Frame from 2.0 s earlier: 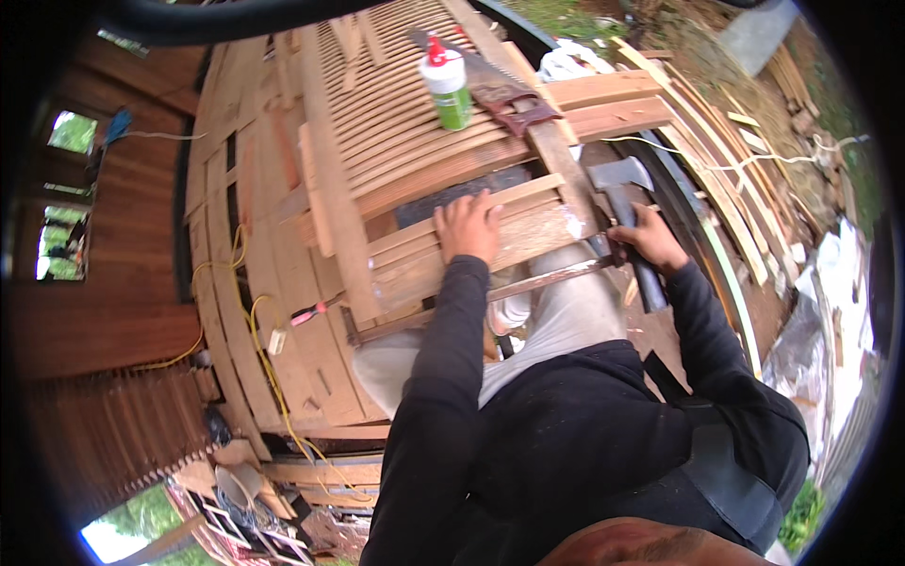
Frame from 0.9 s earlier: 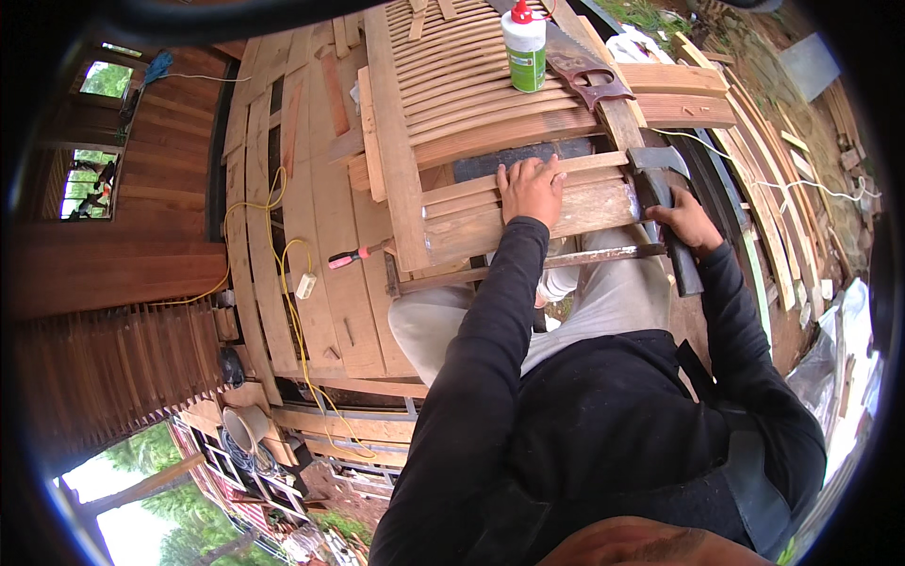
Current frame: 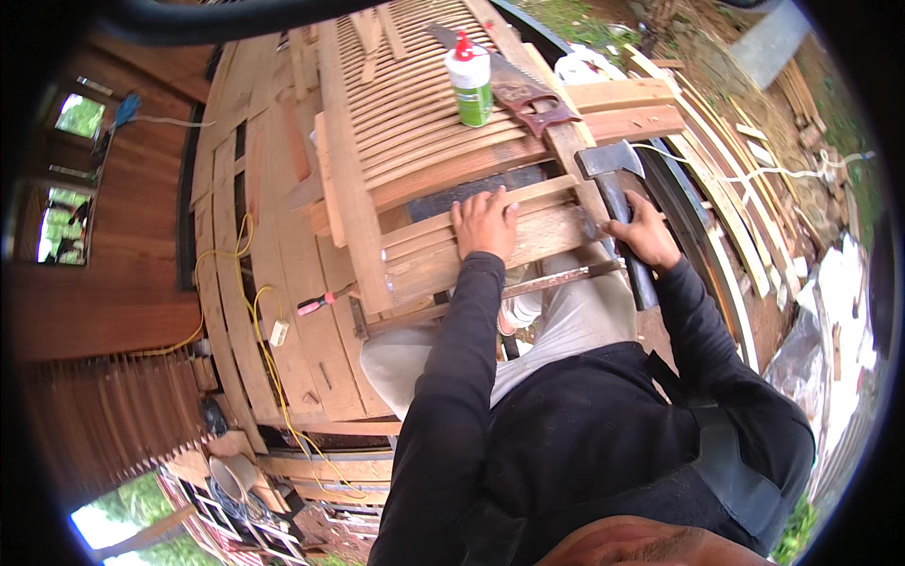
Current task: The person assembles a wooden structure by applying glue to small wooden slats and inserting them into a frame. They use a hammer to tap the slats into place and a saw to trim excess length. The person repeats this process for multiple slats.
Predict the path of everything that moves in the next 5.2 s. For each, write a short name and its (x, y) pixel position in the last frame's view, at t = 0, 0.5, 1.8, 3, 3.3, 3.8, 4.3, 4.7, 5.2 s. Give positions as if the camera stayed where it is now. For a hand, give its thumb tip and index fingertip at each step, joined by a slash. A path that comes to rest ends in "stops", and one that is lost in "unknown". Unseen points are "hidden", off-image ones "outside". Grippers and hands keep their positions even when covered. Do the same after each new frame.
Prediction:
hatchet with dark handle: (619, 209) (441, 161) (415, 137) stops
green and white glue bottle: (470, 82) (470, 82) (463, 71) (475, 265) (521, 284) (632, 125) (733, 107) (611, 177) (555, 176)
thin wooden slat: (481, 209) (446, 217) hidden (440, 277) (473, 269) (359, 309) (367, 328) (377, 337) (372, 356)
left hand: (515, 206)/(502, 189) (519, 211)/(497, 194) (415, 314)/(405, 295) (452, 296)/(457, 262) (457, 296)/(469, 270) (387, 336)/(396, 318) (368, 324)/(348, 307) (373, 335)/(364, 319) (373, 349)/(365, 336)
right hand: (606, 227)/(610, 203) (444, 176)/(441, 151) (459, 109)/(477, 77) (502, 296)/(477, 286) (526, 289)/(514, 223) (655, 126)/(659, 92) (773, 135)/(761, 84) (643, 205)/(629, 107) (574, 197)/(574, 111)

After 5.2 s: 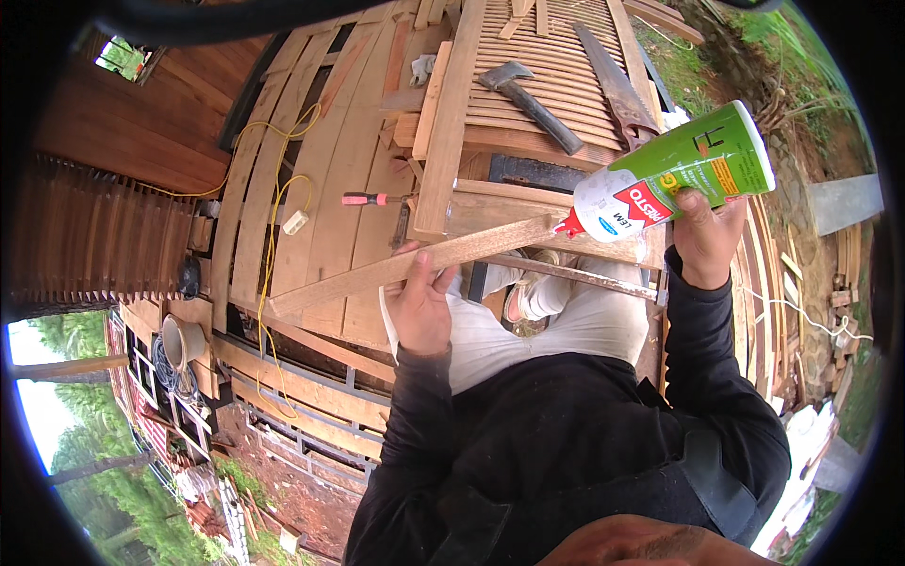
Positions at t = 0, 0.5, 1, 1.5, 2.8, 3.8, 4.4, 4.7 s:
left hand: (419, 256)/(414, 242) (420, 256)/(415, 241) (417, 255)/(413, 240) (411, 257)/(407, 242) (399, 255)/(401, 240) (399, 246)/(411, 231) stops
right hand: (678, 196)/(695, 141) (670, 180)/(683, 130) (669, 178)/(683, 128) (672, 176)/(687, 122) (720, 172)/(704, 137) (700, 189)/(706, 145) (691, 196)/(710, 149) (685, 196)/(703, 153)

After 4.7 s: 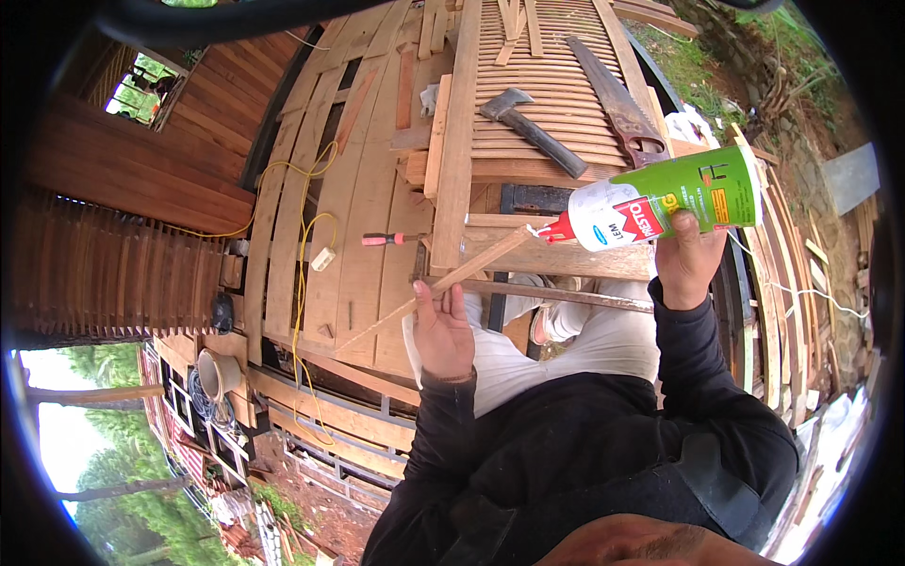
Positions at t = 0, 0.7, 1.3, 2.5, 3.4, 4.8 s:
green and white glue bottle: (659, 201) (533, 138) (452, 91) (449, 102) stops
thin wooden slat: (431, 290) (381, 310) (384, 329) (597, 242) (574, 226) (570, 223)
left hand: (414, 287)/(429, 276) (379, 302)/(379, 300) (408, 308)/(397, 304) (565, 247)/(582, 229) (549, 235)/(560, 217) (545, 231)/(557, 211)
right hand: (679, 215)/(697, 164) (542, 151)/(513, 120) (477, 115)/(467, 117) (712, 247)/(703, 234) (660, 235)/(662, 231) (653, 226)/(655, 226)

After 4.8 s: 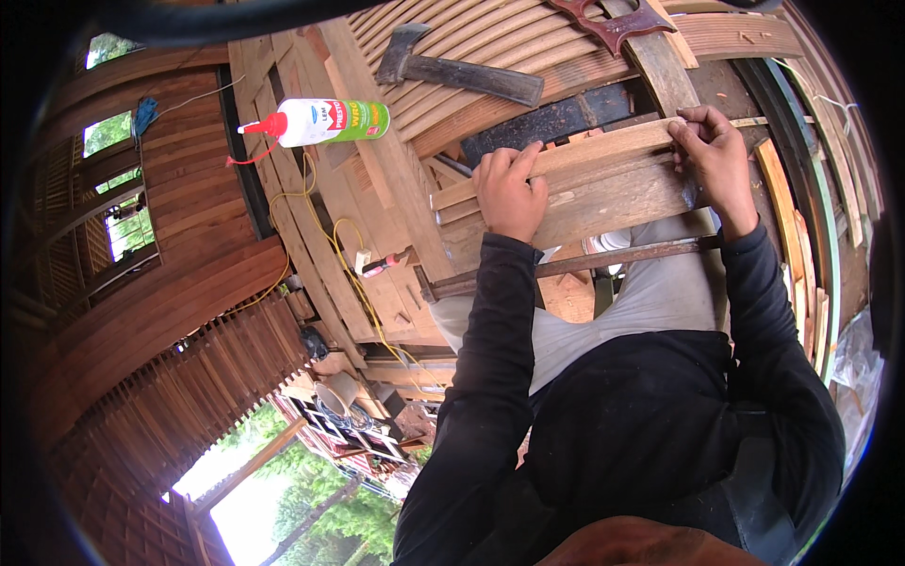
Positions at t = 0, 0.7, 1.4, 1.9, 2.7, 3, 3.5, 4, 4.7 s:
hatchet with dark handle: (452, 72) (452, 72) (448, 61) (568, 133) (722, 186) (729, 183) (721, 174) (721, 179) (726, 144)
thin wooden slat: (559, 158) (556, 156) (503, 169) (551, 150) (553, 149) (552, 146) stops
left hand: (534, 177)/(537, 147) (562, 171)/(540, 144) (571, 158)/(551, 136) (566, 157)/(543, 141) stops
right hand: (671, 122)/(674, 115) (664, 122)/(669, 116) (494, 100)/(496, 66) (615, 234)/(610, 169) (713, 239)/(715, 203) (715, 229)/(718, 199) (715, 230)/(717, 197) (714, 231)/(715, 192) (723, 216)/(724, 167)

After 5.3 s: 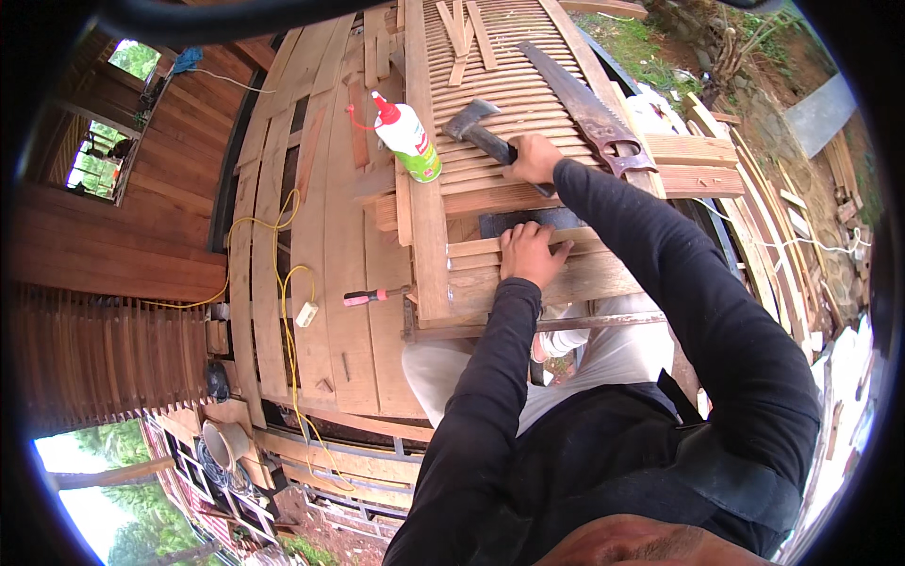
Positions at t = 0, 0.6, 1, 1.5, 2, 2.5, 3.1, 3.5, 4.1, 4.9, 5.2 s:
hand saw with reddish handle: (588, 110) (579, 107) (600, 110) (736, 276) (710, 338) (709, 342) (702, 337) (699, 330) (696, 343) (681, 328) (679, 343)
left hand: (567, 244)/(551, 229) (561, 245)/(546, 230) (554, 243)/(542, 227) (615, 217)/(603, 219) (623, 220)/(602, 225) (621, 237)/(606, 227) (617, 237)/(607, 223) stops
right hand: (505, 172)/(515, 156) (615, 159)/(608, 142) (626, 157)/(625, 142) (750, 357)/(747, 345) (718, 421)/(718, 415) (715, 421)/(718, 413) (705, 424)/(712, 413) (703, 419)/(710, 412) (698, 434)/(705, 423) (681, 410)/(684, 402) (682, 429)/(685, 418)

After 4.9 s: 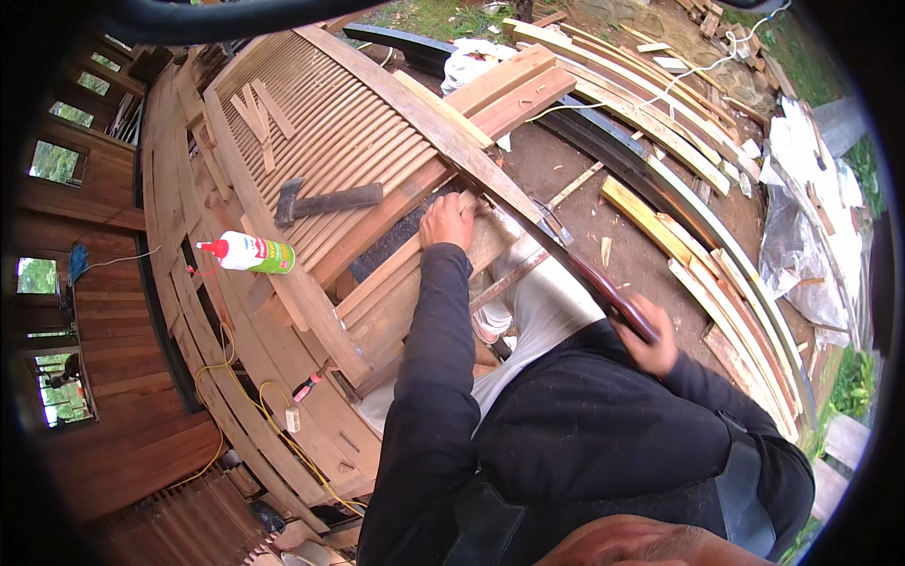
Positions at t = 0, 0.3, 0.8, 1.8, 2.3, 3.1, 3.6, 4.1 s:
hand saw with reddish handle: (563, 255) (571, 269) (545, 241) (550, 251) (555, 258) (537, 223) (539, 225) (549, 192)
right hand: (616, 323)/(615, 314) (630, 339)/(627, 327) (598, 309)/(599, 303) (599, 321)/(603, 314) (605, 325)/(607, 316) (607, 295)/(606, 290) (601, 288)/(601, 283) (603, 260)/(602, 256)

